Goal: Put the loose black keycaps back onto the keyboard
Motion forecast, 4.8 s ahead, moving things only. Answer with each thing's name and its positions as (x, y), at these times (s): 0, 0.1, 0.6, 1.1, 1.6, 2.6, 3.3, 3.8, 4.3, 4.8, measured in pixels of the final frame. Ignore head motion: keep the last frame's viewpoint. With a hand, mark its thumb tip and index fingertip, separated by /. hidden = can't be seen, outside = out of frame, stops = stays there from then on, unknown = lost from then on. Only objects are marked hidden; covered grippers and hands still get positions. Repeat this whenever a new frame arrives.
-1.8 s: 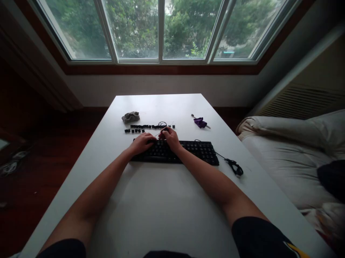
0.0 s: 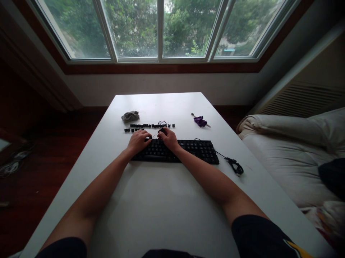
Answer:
small black keycap: (149, 137) (149, 137) (147, 134) (144, 129) stops
left hand: (151, 140)/(152, 138) (151, 140)/(152, 138) (147, 136)/(149, 133) (144, 130)/(145, 128) (147, 130)/(147, 129) (154, 139)/(155, 138) (154, 139)/(154, 139) (153, 138)/(154, 138) (154, 140)/(157, 139) (157, 142)/(158, 140)

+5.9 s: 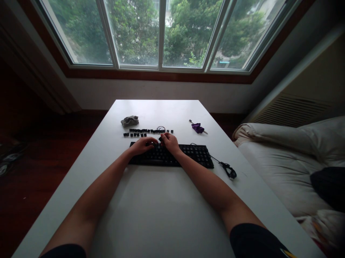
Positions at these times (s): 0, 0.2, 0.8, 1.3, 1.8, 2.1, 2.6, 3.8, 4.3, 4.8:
small black keycap: (156, 142) (154, 142) (147, 134) (148, 133) (149, 134) (149, 134) (151, 136) stops
left hand: (153, 147)/(157, 144) (153, 147)/(157, 145) (148, 137)/(150, 131) (146, 135)/(150, 132) (148, 135)/(151, 134) (149, 135)/(151, 133) (152, 138)/(153, 136) (150, 140)/(153, 139) (150, 139)/(150, 139) (149, 139)/(150, 138)

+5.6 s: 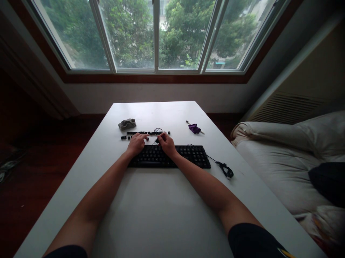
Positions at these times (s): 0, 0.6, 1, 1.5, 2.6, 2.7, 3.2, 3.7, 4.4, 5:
left hand: (143, 141)/(150, 135) (142, 142)/(149, 135) (143, 141)/(148, 135) (144, 140)/(149, 136) (153, 149)/(156, 148) (154, 149)/(156, 148) (155, 150)/(156, 149) (156, 150)/(157, 148) (154, 144)/(155, 141) (153, 145)/(155, 142)

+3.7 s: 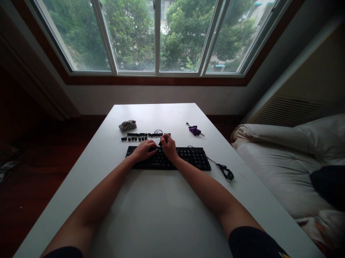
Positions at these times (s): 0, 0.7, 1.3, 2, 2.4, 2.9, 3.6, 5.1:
right hand: (162, 137)/(162, 140) (156, 142)/(157, 143) (156, 142)/(158, 143) (157, 141)/(158, 142) (161, 136)/(161, 140) stops

